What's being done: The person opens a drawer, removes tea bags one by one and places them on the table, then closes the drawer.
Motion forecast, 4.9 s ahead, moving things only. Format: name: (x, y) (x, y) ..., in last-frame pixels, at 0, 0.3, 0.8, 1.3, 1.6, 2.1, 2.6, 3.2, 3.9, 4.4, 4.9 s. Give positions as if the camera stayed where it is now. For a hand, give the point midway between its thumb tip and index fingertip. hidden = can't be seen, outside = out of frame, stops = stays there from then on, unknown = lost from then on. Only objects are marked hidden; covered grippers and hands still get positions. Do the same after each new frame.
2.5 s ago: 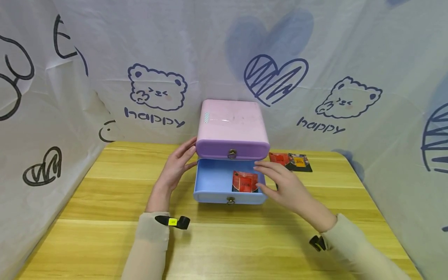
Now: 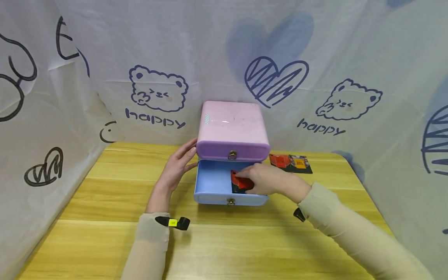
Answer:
red and black tea bag: (242, 183) (242, 181) (241, 178) (240, 180) (240, 176) (244, 173) (253, 171) (263, 174) (277, 175) (288, 175) (297, 178)
right hand: (238, 183) (239, 180) (239, 177) (239, 176) (240, 174) (244, 172) (253, 170) (264, 171) (279, 176) (287, 176) (294, 177)

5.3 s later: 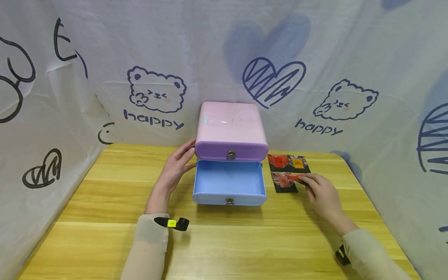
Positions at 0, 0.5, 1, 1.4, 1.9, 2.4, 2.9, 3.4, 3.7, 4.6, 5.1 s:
right hand: (298, 179) (304, 181) (304, 183) (302, 185) (301, 186) (301, 185) (300, 184) (302, 182) (300, 178) (270, 180) (247, 193)

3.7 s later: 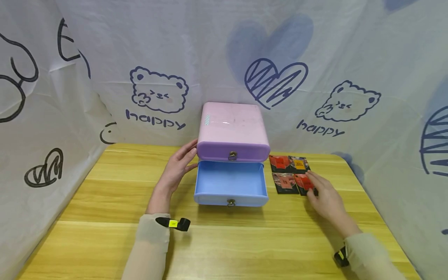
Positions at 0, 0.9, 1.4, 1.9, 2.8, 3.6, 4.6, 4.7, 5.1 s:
right hand: (302, 179) (272, 181) (249, 193) (230, 203) (225, 208) (226, 207) (227, 203) stops

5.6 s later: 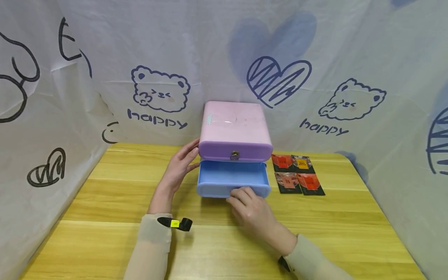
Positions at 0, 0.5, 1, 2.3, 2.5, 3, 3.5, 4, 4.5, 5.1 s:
blue plastic drawer: (234, 180) (233, 178) (234, 174) (234, 170) stops
right hand: (228, 198) (229, 192) (230, 186) (230, 177) (230, 176) (229, 173) (228, 173) (228, 174) (225, 177) (222, 187)

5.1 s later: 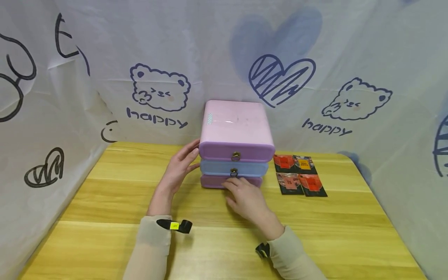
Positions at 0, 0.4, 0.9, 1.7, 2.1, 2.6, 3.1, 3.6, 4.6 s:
purple plastic drawer: (232, 182) (232, 182) (232, 182) (232, 182) (232, 182) (231, 184) (232, 186) (232, 189) (232, 196)
right hand: (223, 188) (222, 191) (222, 190) (227, 185) (227, 186) (225, 190) (227, 194) (227, 199) (227, 213)

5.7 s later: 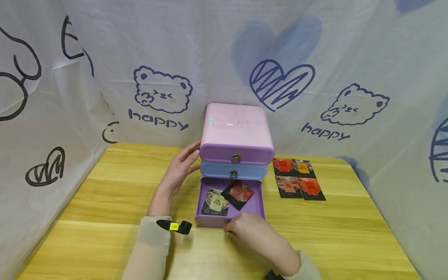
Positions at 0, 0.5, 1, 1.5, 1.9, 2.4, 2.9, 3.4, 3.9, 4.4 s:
right hand: (227, 230) (228, 235) (228, 217) (238, 197) (244, 195) (241, 196) (236, 198) (235, 201) (235, 202) (239, 197)

